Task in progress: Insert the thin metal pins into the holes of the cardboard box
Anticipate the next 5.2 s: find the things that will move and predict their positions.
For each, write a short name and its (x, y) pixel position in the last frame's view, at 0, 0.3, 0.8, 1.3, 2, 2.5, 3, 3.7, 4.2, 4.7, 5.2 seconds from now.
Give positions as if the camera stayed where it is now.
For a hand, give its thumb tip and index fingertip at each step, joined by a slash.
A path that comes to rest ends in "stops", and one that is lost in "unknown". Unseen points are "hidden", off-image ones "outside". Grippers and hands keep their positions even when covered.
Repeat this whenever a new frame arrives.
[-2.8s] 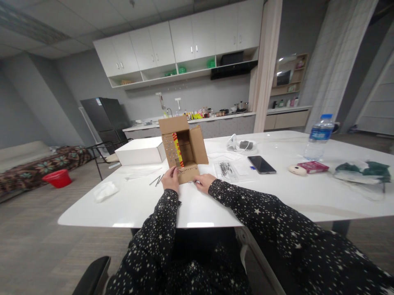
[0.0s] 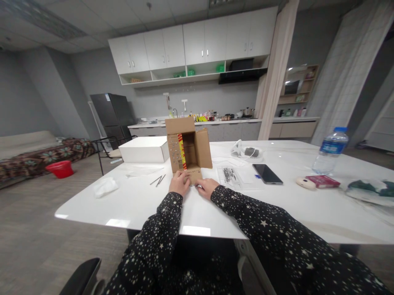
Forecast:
thin metal pin: (198, 186) (197, 186) (197, 186) (197, 186) (196, 185) (188, 175) (191, 178) (191, 179) (188, 176) (185, 173) (183, 172)
left hand: (188, 179)/(190, 175) (193, 184)/(195, 183) (193, 185)/(196, 183) (193, 185)/(195, 184) (192, 184)/(193, 184) (188, 177)/(189, 176) (190, 180)/(193, 178) (190, 183)/(192, 181) (189, 179)/(190, 176) (186, 175)/(187, 173) (184, 174)/(185, 172)

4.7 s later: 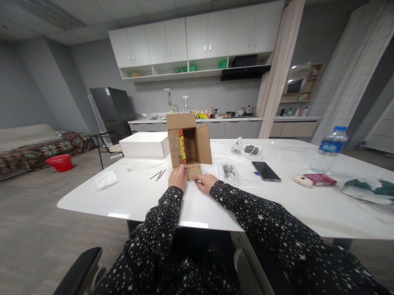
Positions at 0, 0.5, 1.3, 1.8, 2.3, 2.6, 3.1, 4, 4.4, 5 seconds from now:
left hand: (186, 170)/(187, 169) (184, 169)/(185, 168) (183, 168)/(184, 168) (184, 169)/(185, 168) (186, 170)/(185, 169) (186, 170)/(186, 169) (184, 170)/(185, 168) (190, 178)/(192, 177) (191, 180)/(193, 179) (191, 182)/(193, 180)

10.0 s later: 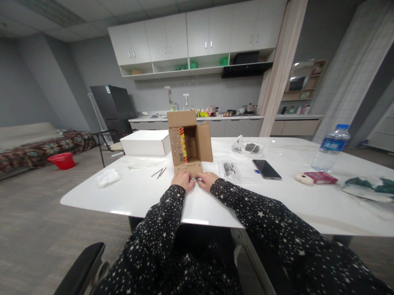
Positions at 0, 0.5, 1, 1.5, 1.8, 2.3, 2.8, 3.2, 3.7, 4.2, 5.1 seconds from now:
thin metal pin: (195, 179) (194, 179) (194, 179) (194, 179) (193, 178) (189, 174) stops
left hand: (192, 180)/(191, 180) (192, 180)/(189, 179) (191, 180)/(188, 178) (191, 179)/(188, 178) (191, 178)/(188, 176) (190, 178)/(188, 176) (190, 176)/(188, 175) (189, 173)/(190, 171) (191, 175)/(192, 174) stops

